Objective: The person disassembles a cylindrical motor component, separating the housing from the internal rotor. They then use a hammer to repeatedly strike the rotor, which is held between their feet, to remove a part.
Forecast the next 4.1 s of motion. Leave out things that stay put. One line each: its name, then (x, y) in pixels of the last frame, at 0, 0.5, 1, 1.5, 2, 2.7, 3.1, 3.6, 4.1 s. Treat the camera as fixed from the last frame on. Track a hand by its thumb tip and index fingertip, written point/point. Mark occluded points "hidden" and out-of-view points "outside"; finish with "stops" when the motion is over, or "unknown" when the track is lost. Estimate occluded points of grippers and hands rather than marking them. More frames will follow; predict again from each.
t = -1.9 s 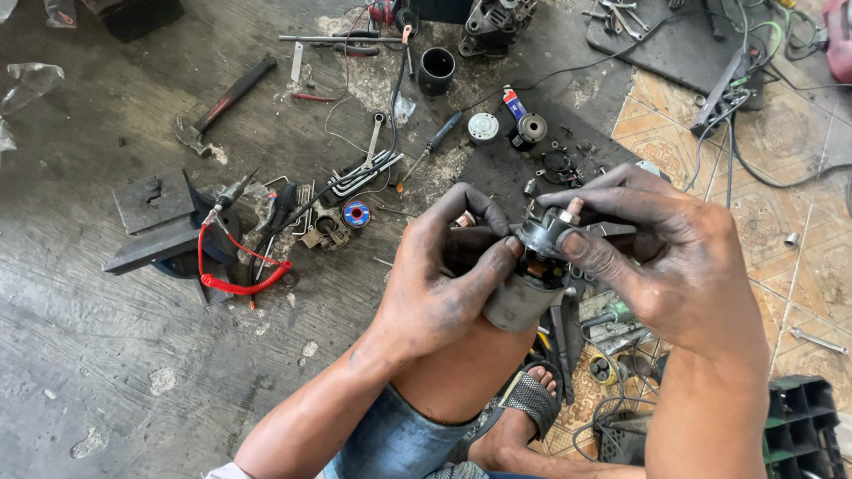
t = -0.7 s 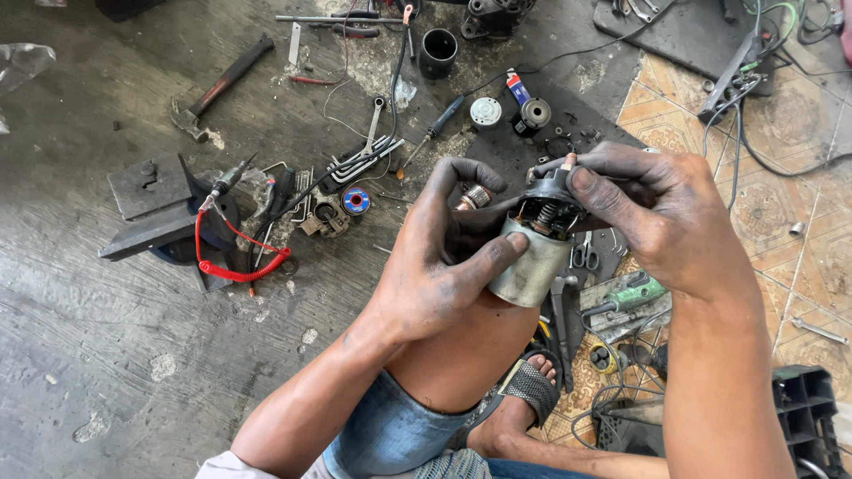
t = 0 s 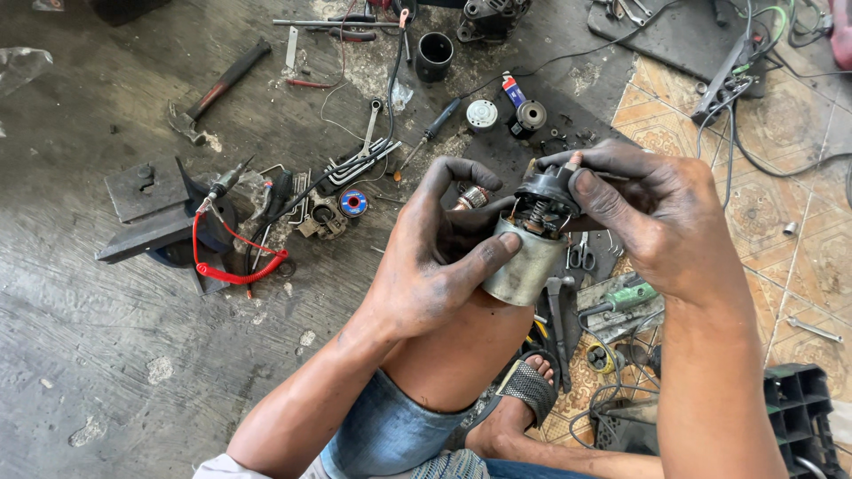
left hand: (516, 233)/(493, 194) (516, 235)/(493, 195) (516, 235)/(492, 196) (518, 238)/(495, 199) (522, 238)/(498, 225) (520, 243)/(507, 226) (516, 243)/(507, 230) (520, 272)/(503, 249) (514, 283)/(498, 257)
right hand: (577, 187)/(570, 168) (585, 181)/(569, 164) (578, 191)/(565, 173) (571, 199)/(566, 180) (569, 191)/(560, 174) (568, 190)/(562, 174) (565, 211)/(566, 181) (560, 264)/(553, 204) (560, 271)/(543, 218)

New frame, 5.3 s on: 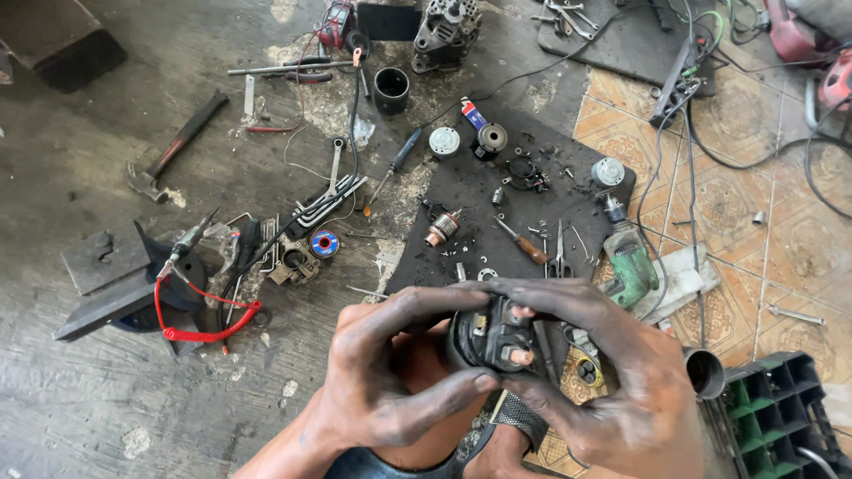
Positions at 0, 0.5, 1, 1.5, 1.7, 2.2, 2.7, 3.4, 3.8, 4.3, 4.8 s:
cylindrical metal starter solenoid with black cap: (490, 339) (494, 340) (507, 321) (502, 322) (502, 317) (503, 293) (502, 287) (489, 323) (490, 328) (495, 365) (494, 369)
left hand: (488, 384)/(474, 300) (468, 384)/(439, 319) (471, 367)/(461, 320) (480, 377)/(466, 317) (487, 369)/(470, 310) (488, 333)/(473, 274) (489, 325)/(471, 271) (474, 380)/(463, 320) (469, 381)/(454, 330) (469, 397)/(469, 353) (462, 383)/(465, 355)
right hand: (502, 381)/(514, 299) (509, 381)/(507, 299) (541, 342)/(555, 263) (536, 345)/(549, 261) (542, 334)/(544, 259) (558, 265)/(547, 231) (555, 257)/(549, 227) (524, 357)/(541, 281) (515, 360)/(529, 284) (523, 401)/(506, 340) (525, 373)/(517, 334)

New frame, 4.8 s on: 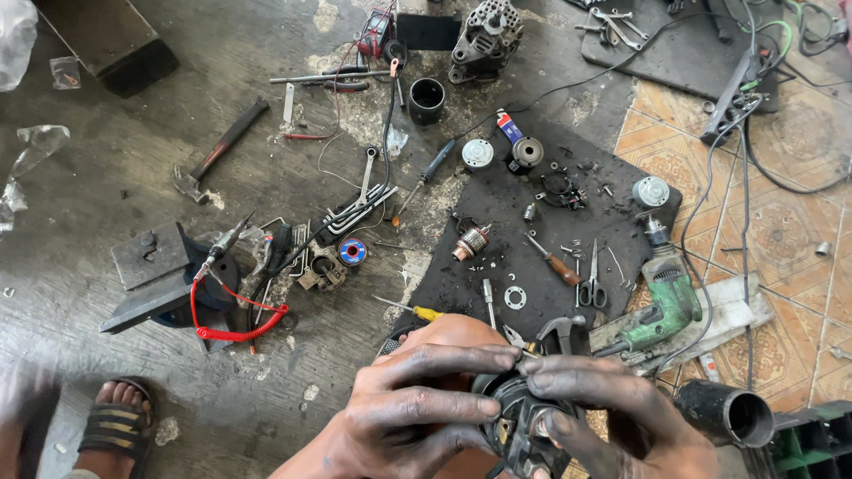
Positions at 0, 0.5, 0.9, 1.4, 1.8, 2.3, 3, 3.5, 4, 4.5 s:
cylindrical metal starter solenoid with black cap: (522, 423) (521, 420) (520, 423) (526, 420) (529, 418) (533, 413) (534, 405) (531, 401) (529, 399) (747, 410)
left hand: (486, 440)/(492, 410) (484, 432)/(491, 400) (481, 438)/(484, 400) (484, 438)/(493, 397) (486, 439)/(497, 398) (505, 443)/(508, 371) (509, 432)/(524, 349) (557, 449)/(558, 346) (547, 434)/(565, 357) (775, 402)/(809, 319)
right hand: (555, 427)/(548, 383) (562, 433)/(545, 409) (553, 420)/(544, 389) (562, 407)/(556, 386) (567, 402)/(562, 377) (571, 397)/(555, 371) (537, 448)/(539, 353) (493, 434)/(573, 402) (499, 408)/(543, 374) (639, 442)/(833, 419)

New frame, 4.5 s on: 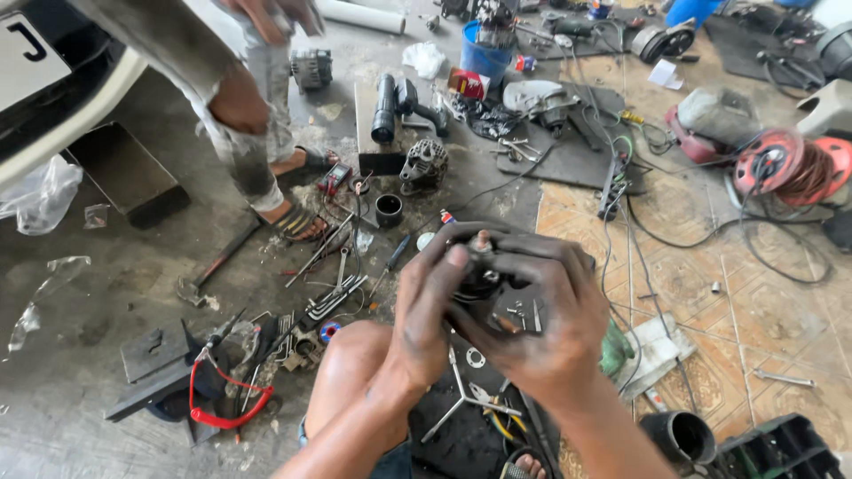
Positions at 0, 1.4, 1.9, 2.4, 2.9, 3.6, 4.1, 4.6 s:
cylindrical metal starter solenoid with black cap: (475, 270) (508, 291) (508, 293) (508, 295) (508, 298) (518, 317) (517, 323) (492, 289)
left hand: (465, 252)/(500, 239) (489, 268)/(509, 275) (464, 253)/(479, 254) (491, 272)/(499, 268) (505, 295)/(503, 271) (532, 345)/(508, 290) (523, 346)/(499, 313) (486, 289)/(473, 273)
right hand: (447, 300)/(493, 260) (446, 255)/(395, 306) (387, 207)/(396, 188) (393, 214)/(377, 197) (530, 287)/(496, 265) (537, 313)/(500, 269) (539, 320)/(498, 272) (536, 289)/(498, 267)

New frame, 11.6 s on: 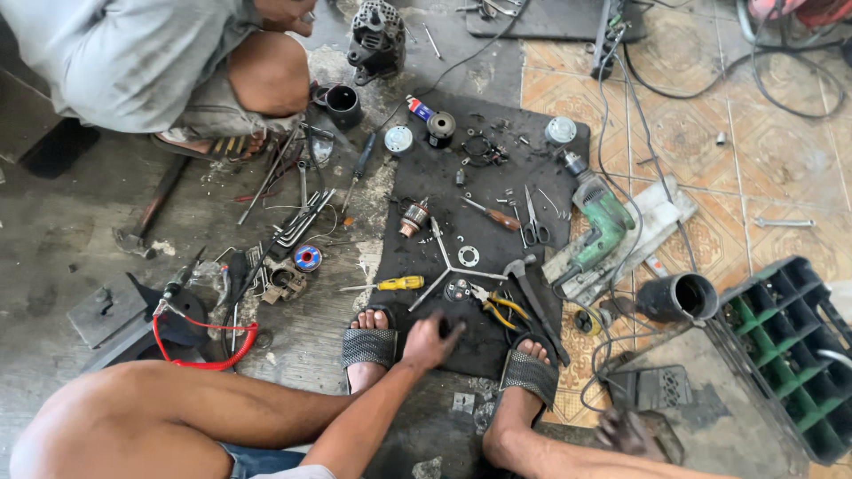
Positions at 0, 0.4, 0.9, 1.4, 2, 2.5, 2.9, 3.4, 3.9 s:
cylindrical metal starter solenoid with black cap: (449, 326) (451, 346) (448, 345) (449, 345) hidden hidden hidden hidden hidden
Y-shaped socket wrench: (449, 270) (449, 270) (449, 270) (449, 270) (449, 270) (448, 267) (436, 236) (326, 286) (320, 309)
yellow-handled pliers: (495, 305) (495, 305) (495, 305) (495, 305) (495, 305) (492, 305) (549, 328) (589, 378) hidden
left hand: (469, 333)/(446, 322) (468, 351)/(459, 346) (464, 346)/(453, 351) (466, 349)/(461, 342) (430, 295)/(415, 274) (435, 285)/(428, 276) (415, 267)/(411, 237) (294, 300)/(304, 272) (386, 326)/(388, 293)
right hand: (568, 448)/(543, 429) (534, 355)/(530, 346) (541, 357)/(531, 347) (540, 358)/(530, 348) (512, 347)/(511, 337) (494, 327)/(509, 299) (536, 347)/(559, 328) (574, 383)/(604, 375) (532, 323)/(548, 310)

